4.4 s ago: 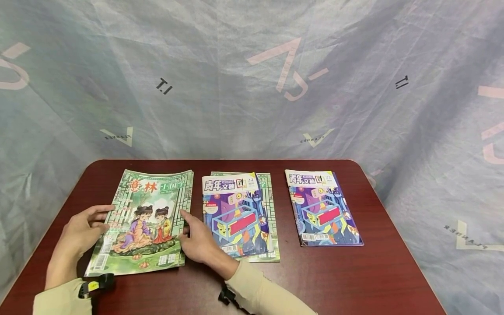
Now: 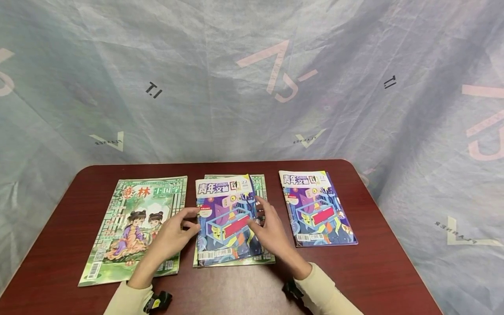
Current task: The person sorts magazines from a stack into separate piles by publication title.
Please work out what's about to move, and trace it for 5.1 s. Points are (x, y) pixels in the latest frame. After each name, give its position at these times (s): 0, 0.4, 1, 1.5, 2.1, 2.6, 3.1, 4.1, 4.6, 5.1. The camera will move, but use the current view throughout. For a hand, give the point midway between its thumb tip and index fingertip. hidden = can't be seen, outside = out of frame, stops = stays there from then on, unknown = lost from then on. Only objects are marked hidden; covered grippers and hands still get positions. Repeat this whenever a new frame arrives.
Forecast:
purple illustrated magazine: (228, 220) (228, 219) (228, 221) (228, 223) (228, 224) (230, 224) (232, 224) (235, 223) (256, 214) (279, 209)
left hand: (201, 219) (201, 221) (203, 222) (202, 224) (203, 224) (204, 224) (205, 226) (209, 224) (229, 215) (252, 212)
right hand: (252, 209) (254, 208) (258, 207) (257, 210) (254, 212) (252, 213) (257, 210) (261, 209) (280, 200) (302, 196)

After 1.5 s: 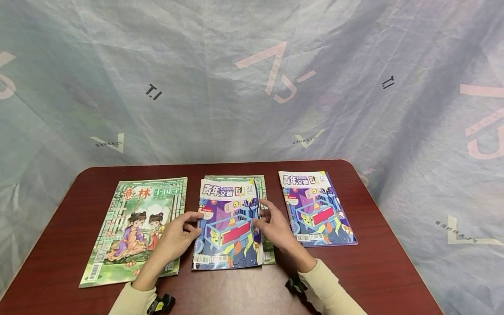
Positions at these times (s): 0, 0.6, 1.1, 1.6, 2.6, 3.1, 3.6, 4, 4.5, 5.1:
purple illustrated magazine: (228, 224) (228, 224) (230, 224) (231, 224) (235, 224) (256, 214) (279, 210) (294, 208) (302, 207) (316, 206)
left hand: (203, 224) (203, 225) (204, 225) (205, 227) (209, 225) (229, 215) (252, 212) (267, 209) (277, 209) (294, 210)
right hand: (256, 210) (254, 212) (252, 213) (257, 210) (260, 209) (280, 200) (302, 196) (316, 196) (324, 196) (336, 191)

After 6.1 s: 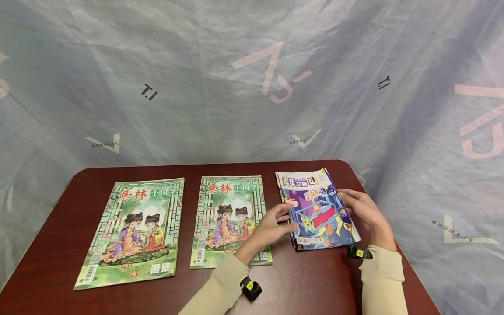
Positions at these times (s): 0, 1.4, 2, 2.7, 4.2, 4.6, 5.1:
left hand: (297, 216) (276, 213) (242, 211) (212, 211) (206, 214) stops
right hand: (340, 192) (320, 188) (295, 194) (271, 203) (265, 208) stops

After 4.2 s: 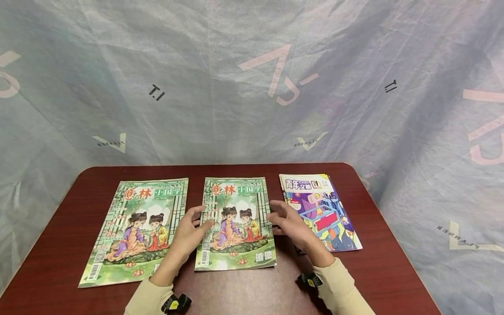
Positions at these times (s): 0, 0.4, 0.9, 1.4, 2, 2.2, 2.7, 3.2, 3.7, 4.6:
green illustrated magazine: (235, 223) (236, 224) (237, 223) (238, 223) (238, 224) (239, 224) (237, 221) (225, 221) (204, 222) (174, 225)
left hand: (210, 214) (211, 216) (211, 216) (211, 216) (209, 218) (210, 218) (207, 218) (194, 218) (173, 218) (139, 219)
right hand: (269, 210) (267, 213) (266, 212) (266, 214) (267, 215) (267, 214) (267, 212) (257, 213) (239, 212) (208, 215)

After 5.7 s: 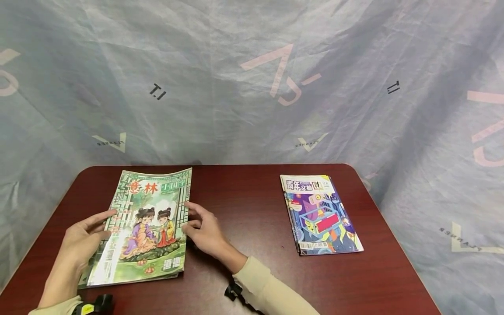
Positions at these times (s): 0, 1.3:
right hand: (183, 215) (181, 226)

